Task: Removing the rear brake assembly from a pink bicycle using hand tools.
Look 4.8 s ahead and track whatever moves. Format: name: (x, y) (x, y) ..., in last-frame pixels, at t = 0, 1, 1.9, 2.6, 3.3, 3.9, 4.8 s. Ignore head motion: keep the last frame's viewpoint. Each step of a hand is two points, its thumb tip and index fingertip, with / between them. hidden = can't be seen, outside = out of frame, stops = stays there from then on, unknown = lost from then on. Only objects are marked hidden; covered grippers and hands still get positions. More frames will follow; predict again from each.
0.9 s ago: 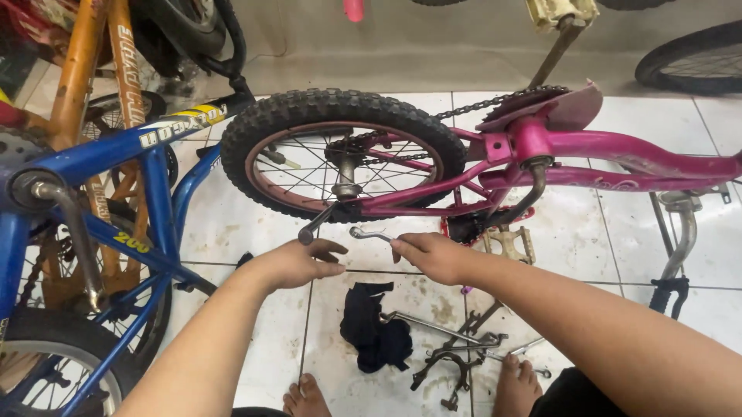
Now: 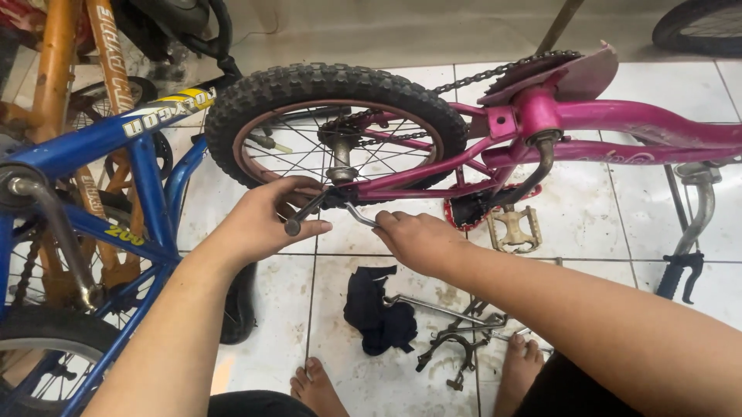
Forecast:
silver offset ring wrench: (364, 219) (366, 214) (368, 217) (371, 216) (367, 221) (359, 215) (447, 266)
black bicycle kickstand: (306, 212) (308, 212) (309, 203) (276, 206) (274, 200) (273, 187) (277, 187)
left hand: (328, 228)/(316, 188) (339, 204)/(336, 191) (338, 189)/(344, 194) (243, 167)/(265, 213) (218, 169)/(239, 201) (217, 162)/(228, 179) (218, 164)/(221, 182)
right hand: (384, 231)/(384, 223) (398, 220)/(396, 215) (387, 224)/(388, 221) (393, 222)/(395, 223) (391, 220)/(392, 218) (381, 218)/(382, 227) (461, 282)/(461, 273)

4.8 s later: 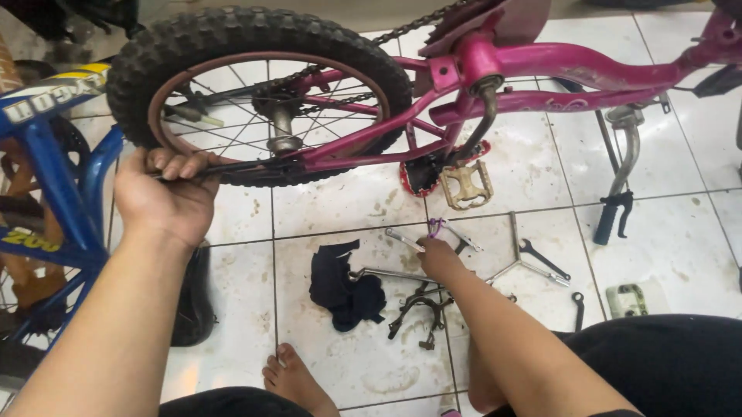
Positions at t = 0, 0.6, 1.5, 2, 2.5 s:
black bicycle kickstand: (216, 170) (189, 179) (182, 178) (186, 176) (191, 168)
dark metal spanner: (444, 268) (444, 268) (453, 252) (450, 251) (449, 243)
left hand: (142, 147)/(146, 166) (123, 160)/(120, 181) (121, 154)/(111, 179) (115, 157)/(126, 172) (127, 156)/(139, 160)
right hand: (420, 256)/(419, 248) (459, 265)/(468, 262) (442, 265)/(457, 254) (447, 260)/(445, 262) (444, 241)/(437, 241)

